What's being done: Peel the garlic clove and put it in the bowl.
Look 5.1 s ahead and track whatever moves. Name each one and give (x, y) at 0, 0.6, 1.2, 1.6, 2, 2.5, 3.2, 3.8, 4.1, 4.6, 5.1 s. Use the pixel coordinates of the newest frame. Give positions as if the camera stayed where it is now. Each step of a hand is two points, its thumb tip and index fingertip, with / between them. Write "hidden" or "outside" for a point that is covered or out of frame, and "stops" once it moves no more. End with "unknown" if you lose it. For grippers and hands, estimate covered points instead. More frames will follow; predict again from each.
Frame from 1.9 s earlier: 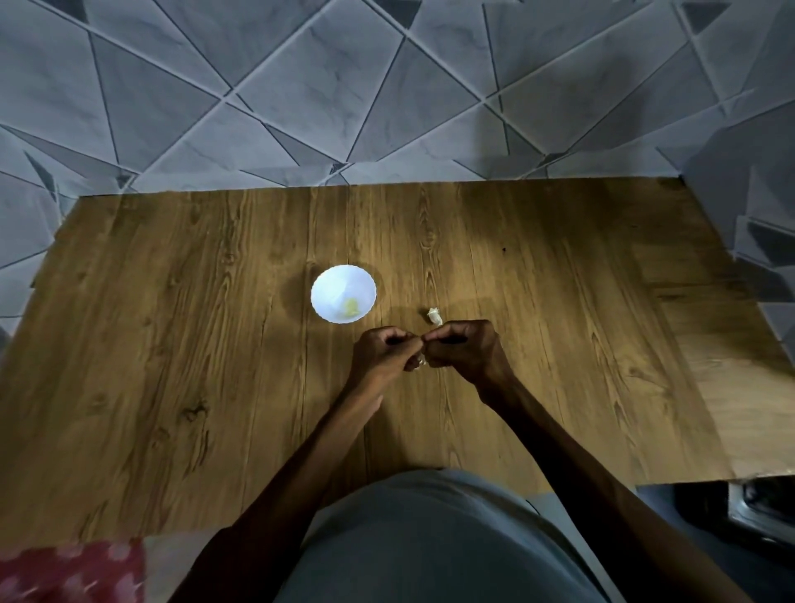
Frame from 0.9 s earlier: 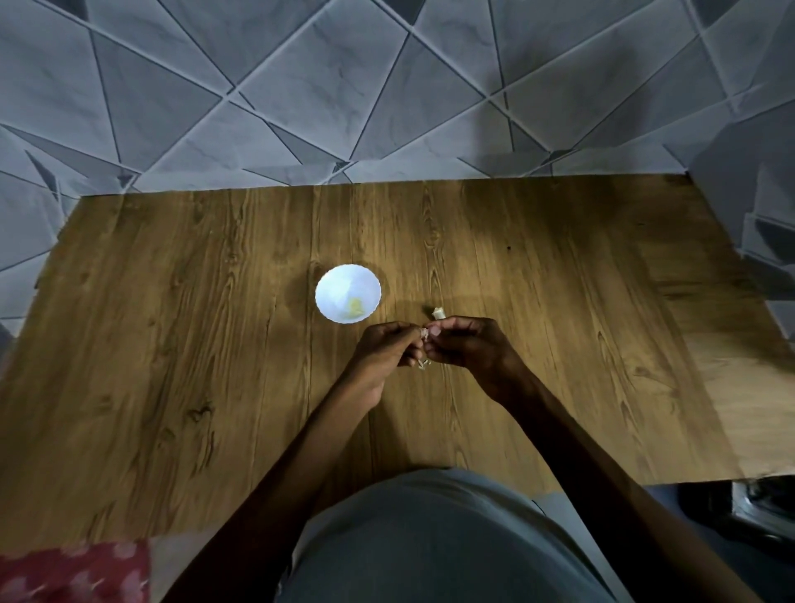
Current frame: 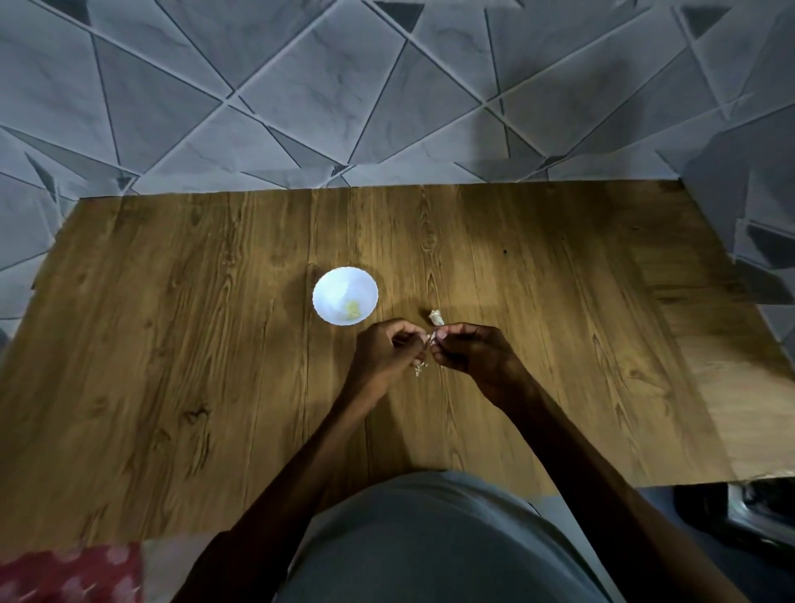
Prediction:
left hand: (421, 336)/(425, 338) (429, 339)/(429, 339) (433, 345)/(422, 357) (422, 346)/(425, 354) (419, 335)/(424, 335) (420, 327)/(423, 322) (425, 323)/(402, 304) (430, 326)/(405, 303) (427, 328)/(403, 305) (427, 328)/(402, 309) (426, 332)/(403, 312)
right hand: (441, 337)/(432, 334) (435, 332)/(430, 335) (439, 340)/(437, 344) (439, 337)/(433, 341) (436, 327)/(430, 329) (429, 333)/(427, 328) (430, 333)/(425, 318) (433, 330)/(449, 300) (433, 334)/(449, 303) stops

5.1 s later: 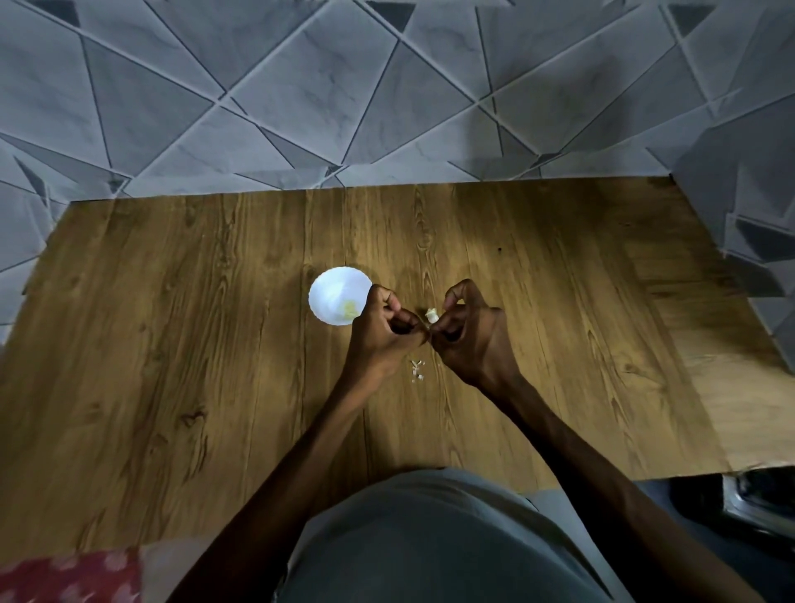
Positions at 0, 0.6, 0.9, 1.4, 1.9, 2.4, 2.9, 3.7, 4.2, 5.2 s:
left hand: (423, 330)/(399, 311) (416, 324)/(404, 317) (413, 321)/(423, 322) (418, 326)/(421, 325) (416, 326)/(418, 326) (416, 331)/(420, 326) (412, 322)/(419, 333) (418, 327)/(419, 322) stops
right hand: (434, 332)/(444, 306) (426, 334)/(437, 315) (428, 333)/(433, 314) (426, 329)/(446, 306) (425, 333)/(442, 308) (430, 332)/(446, 309) (421, 332)/(438, 316) (428, 322)/(427, 309) (430, 320)/(428, 313) (431, 315)/(428, 315)

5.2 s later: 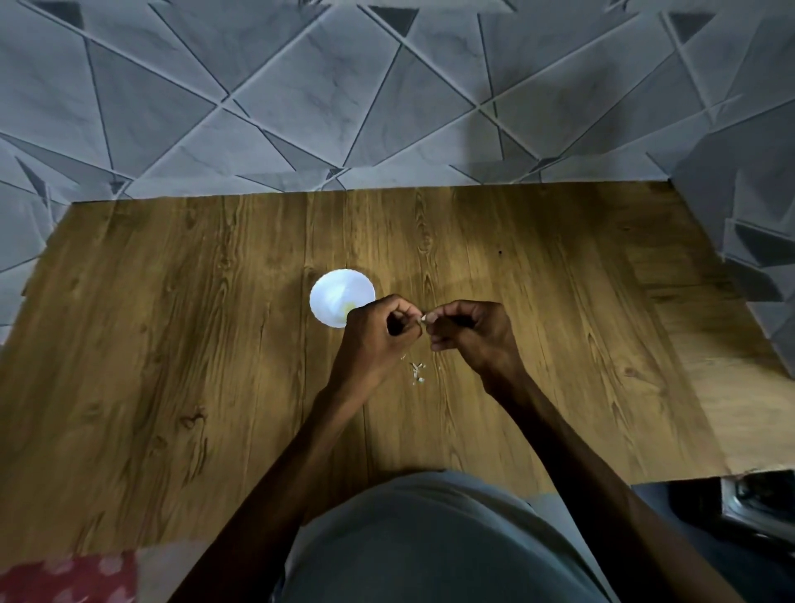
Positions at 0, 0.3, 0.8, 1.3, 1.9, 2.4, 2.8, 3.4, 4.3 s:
right hand: (432, 318)/(429, 318) (427, 318)/(426, 320) (433, 320)/(431, 325) (431, 317)/(430, 321) (433, 323)/(429, 322) (434, 322)/(428, 322) (435, 327)/(428, 323) (431, 337)/(419, 334) (414, 312)/(411, 318)

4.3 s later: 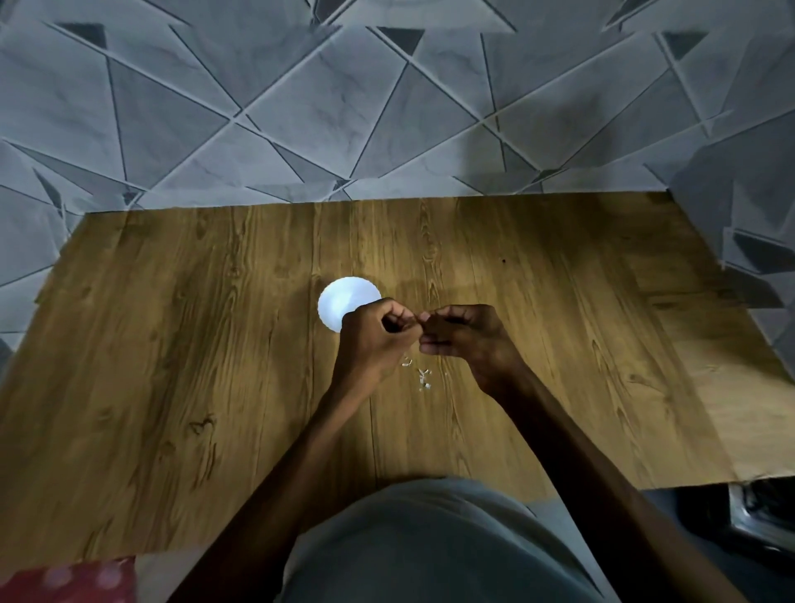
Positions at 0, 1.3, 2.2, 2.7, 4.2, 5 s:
small garlic clove: (419, 321) (419, 321) (394, 347) stops
left hand: (413, 326)/(415, 325) (412, 319)/(419, 322) (416, 362)/(421, 366) (421, 371)/(422, 368) (368, 374)/(375, 377) (373, 376)/(381, 378)
right hand: (423, 317)/(419, 324) (429, 326)/(424, 317) (451, 374)/(447, 367) (452, 377)/(449, 367) (410, 362)/(411, 363) (418, 372)/(412, 368)

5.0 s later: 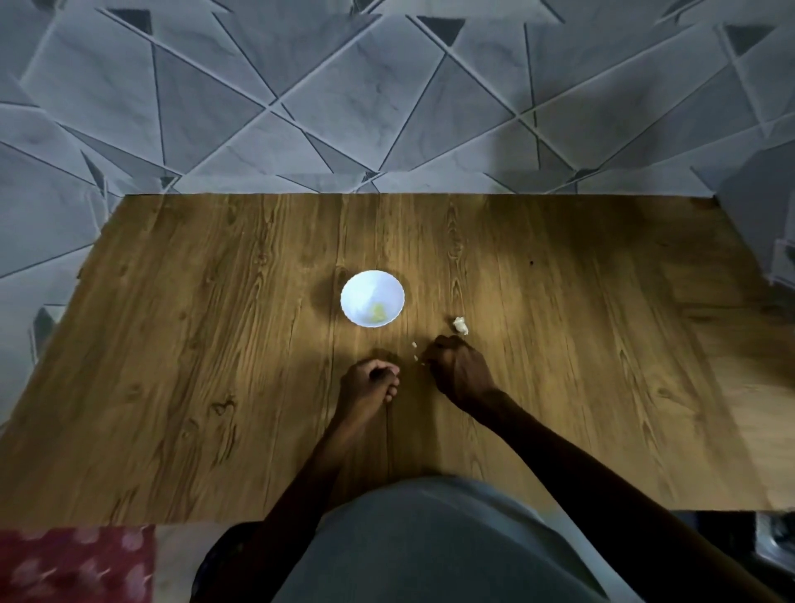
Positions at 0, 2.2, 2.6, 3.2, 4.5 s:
bunch of papery garlic skins: hidden (409, 376) (409, 384) (397, 385) (387, 397)
right hand: (437, 370)/(431, 366) (420, 379)/(408, 374) (422, 383)/(410, 377) (448, 364)/(440, 355) (443, 392)/(439, 391)

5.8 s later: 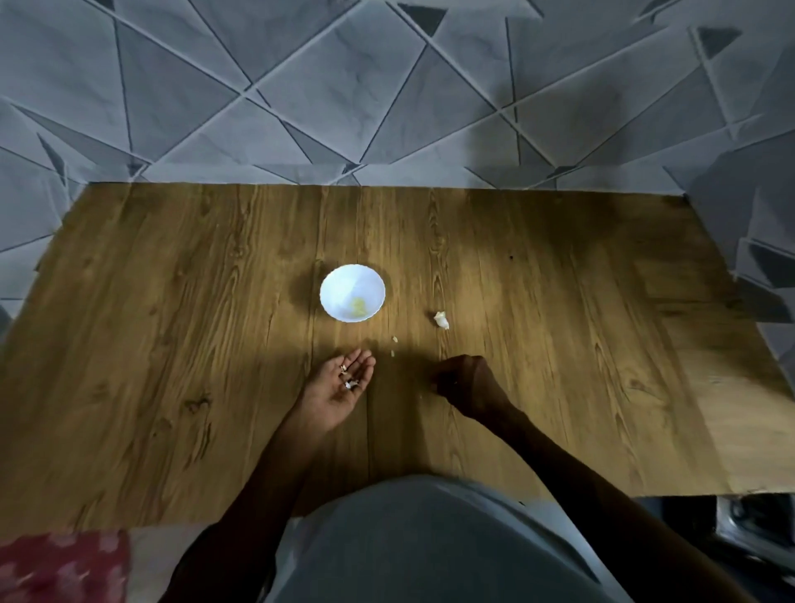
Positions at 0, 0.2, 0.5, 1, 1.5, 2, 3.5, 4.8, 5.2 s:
bunch of papery garlic skins: (348, 379) (351, 385) (353, 397) (282, 533) outside outside outside hidden hidden
left hand: (350, 358)/(367, 355) (354, 364)/(369, 361) (355, 372)/(372, 368) (357, 436)/(370, 432) outside outside outside unknown
right hand: (438, 383)/(433, 379) (425, 385)/(425, 392) (430, 424)/(433, 404) (347, 459)/(349, 459) outside outside outside (426, 332)/(419, 332) (425, 314)/(418, 313)

